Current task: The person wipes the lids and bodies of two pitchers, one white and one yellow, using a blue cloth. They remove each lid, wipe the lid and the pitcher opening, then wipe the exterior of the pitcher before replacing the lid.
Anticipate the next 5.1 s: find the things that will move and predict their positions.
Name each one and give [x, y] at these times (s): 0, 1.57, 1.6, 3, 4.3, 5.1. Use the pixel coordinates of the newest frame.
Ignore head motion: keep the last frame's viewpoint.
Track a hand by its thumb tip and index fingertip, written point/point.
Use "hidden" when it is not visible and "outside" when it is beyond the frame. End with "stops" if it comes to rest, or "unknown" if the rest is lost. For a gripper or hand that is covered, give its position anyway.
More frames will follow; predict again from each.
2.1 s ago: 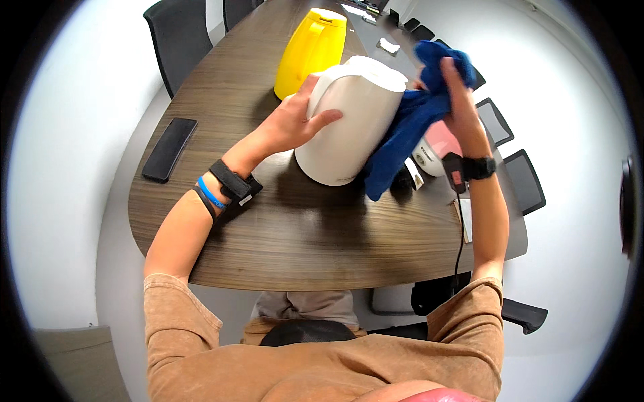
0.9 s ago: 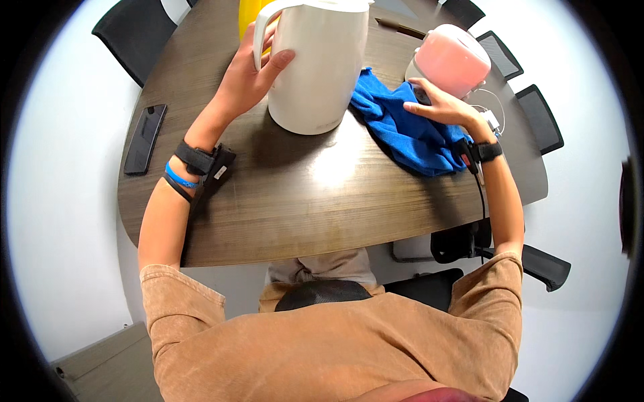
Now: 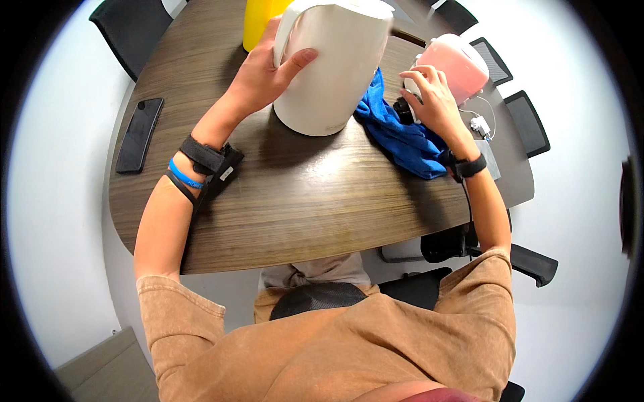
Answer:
white pitcher lid: [409, 107] outside outside outside outside outside
left hand: [317, 55]/[307, 19] [313, 80]/[288, 52] [312, 79]/[286, 52] [316, 78]/[283, 59] [310, 74]/[282, 58] [306, 79]/[277, 63]
right hand: [402, 89]/[404, 75] [353, 9]/outside [348, 7]/outside [411, 13]/outside [391, 21]/outside [356, 22]/outside

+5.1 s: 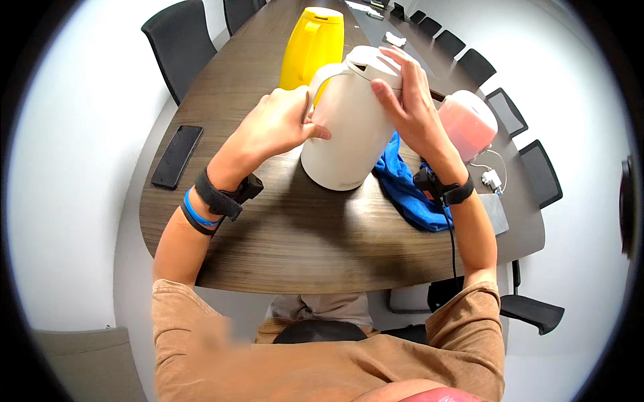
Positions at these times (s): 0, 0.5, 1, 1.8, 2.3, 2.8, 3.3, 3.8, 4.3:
white pitcher: [352, 126] [349, 125] [374, 129] [278, 116] [301, 125] [293, 119] [308, 118] [312, 126] [312, 126]
white pitcher lid: [373, 61] [369, 61] [351, 57] [203, 60] [222, 93] [223, 100] [227, 107] [231, 113] hidden
blue cloth: [410, 193] [413, 188] [410, 185] [401, 187] [391, 184] [389, 182] [390, 180] [399, 158] [371, 169]
left hand: [328, 132]/[305, 115] [319, 136]/[298, 119] [393, 105]/[370, 34] [253, 54]/[235, 43] [259, 91]/[249, 78] [259, 115]/[248, 78] [289, 142]/[304, 81] [306, 150]/[327, 87] [302, 154]/[320, 87]
right hand: [371, 84]/[383, 52] [384, 197]/[380, 145] [381, 195]/[376, 152] [411, 213]/[391, 166] [380, 186]/[354, 150] [377, 186]/[363, 151] [384, 203]/[361, 155] [389, 154]/[383, 128] [363, 150]/[372, 108]

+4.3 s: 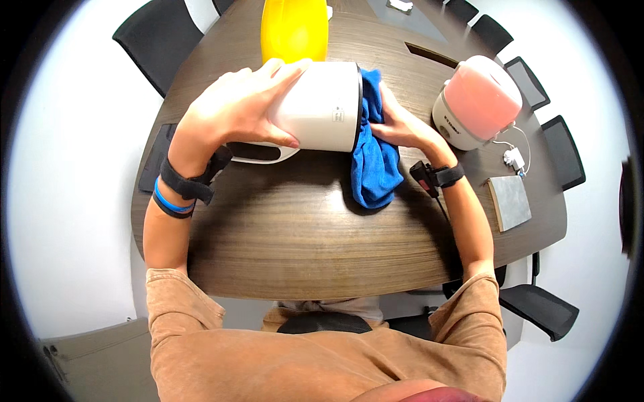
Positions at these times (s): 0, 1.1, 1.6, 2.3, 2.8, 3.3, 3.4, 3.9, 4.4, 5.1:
blue cloth: [373, 151] [379, 152] [385, 175] [379, 147] [379, 145] [377, 169] [384, 173] [393, 193] [377, 141] [374, 189]
left hand: [289, 140]/[303, 60] [295, 145]/[309, 65] [292, 150]/[304, 68] [293, 153]/[306, 68] stops
right hand: [365, 127]/[374, 77] [372, 135]/[358, 104] [370, 142]/[373, 119] [366, 100]/[368, 82] [369, 92]/[373, 66] [365, 135]/[352, 107] [370, 144]/[354, 116] [373, 166]/[371, 141] [382, 93]/[388, 54] [369, 159]/[369, 114]

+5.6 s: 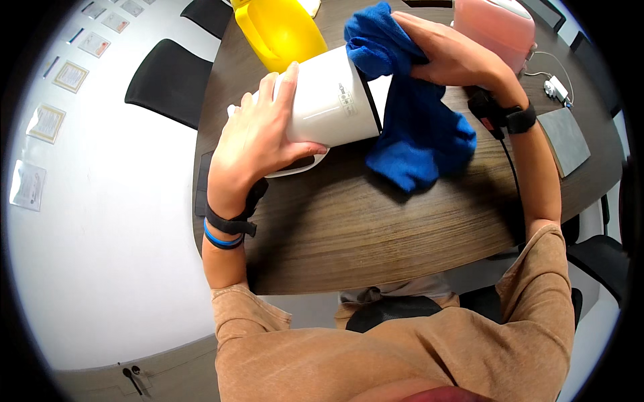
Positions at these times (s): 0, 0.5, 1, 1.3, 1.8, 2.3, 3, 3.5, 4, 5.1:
blue cloth: [413, 111] [417, 125] [438, 165] [442, 174] [409, 123] [410, 124] [423, 140] [444, 171] [441, 174] [433, 136]
left hand: [321, 148]/[297, 65] [320, 150]/[299, 65] [319, 145]/[294, 66] [319, 145]/[293, 65] [317, 145]/[290, 64] [311, 147]/[297, 64] [306, 148]/[299, 65] [318, 132]/[311, 56] [319, 129]/[307, 55] [315, 136]/[305, 61]
right hand: [410, 64]/[378, 18] [407, 79]/[376, 64] [433, 117]/[392, 109] [432, 132]/[413, 121] [394, 72]/[363, 45] [395, 69]/[372, 50] [412, 94]/[384, 91] [426, 127]/[414, 120] [431, 129]/[418, 124] [415, 98]/[405, 92]

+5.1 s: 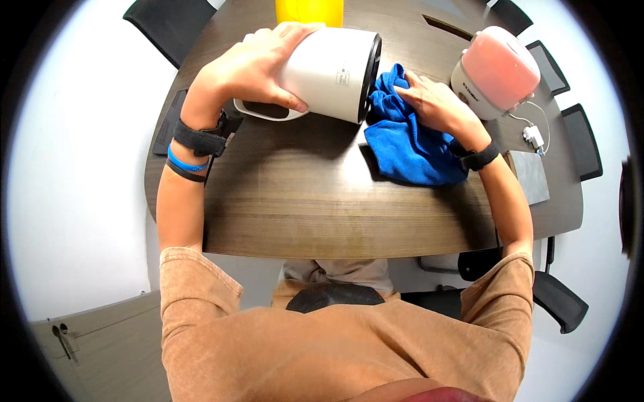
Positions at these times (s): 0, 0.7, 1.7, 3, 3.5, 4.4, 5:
blue cloth: [409, 138] [408, 167] [409, 121] [411, 148] [415, 166] [411, 143] [409, 64]
right hand: [403, 98]/[395, 90] [413, 128]/[403, 121] [396, 78]/[387, 36] [409, 106]/[397, 97] [412, 123]/[397, 116] [400, 117]/[395, 78] [402, 85]/[412, 29]

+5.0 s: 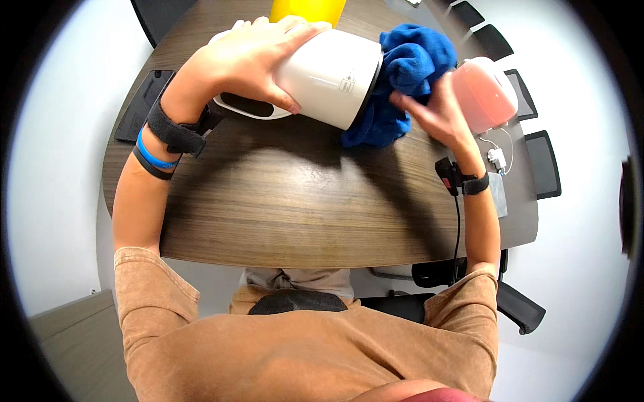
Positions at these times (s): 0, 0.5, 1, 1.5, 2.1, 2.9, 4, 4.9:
white pitcher: [310, 73] [315, 75] [313, 77] [314, 76] [296, 67] [265, 69] [398, 73] [419, 59]
white pitcher lid: hidden hidden hidden hidden hidden [197, 52] outside [449, 7]
blue cloth: [402, 80] [403, 98] [387, 113] [389, 94] [392, 97] [377, 110] [410, 144] [409, 145]
left hand: [285, 98]/[323, 27] [288, 99]/[329, 29] [288, 100]/[328, 28] [294, 105]/[326, 28] [285, 107]/[324, 28] [223, 57]/[205, 42] [400, 54]/outside [446, 53]/[470, 8]
right hand: [392, 99]/[412, 49] [390, 129]/[393, 91] [387, 135]/[391, 112] [375, 127]/[370, 91] [387, 43]/[413, 13] [326, 105]/[325, 31] [420, 154]/[401, 116] [419, 158]/[406, 123]

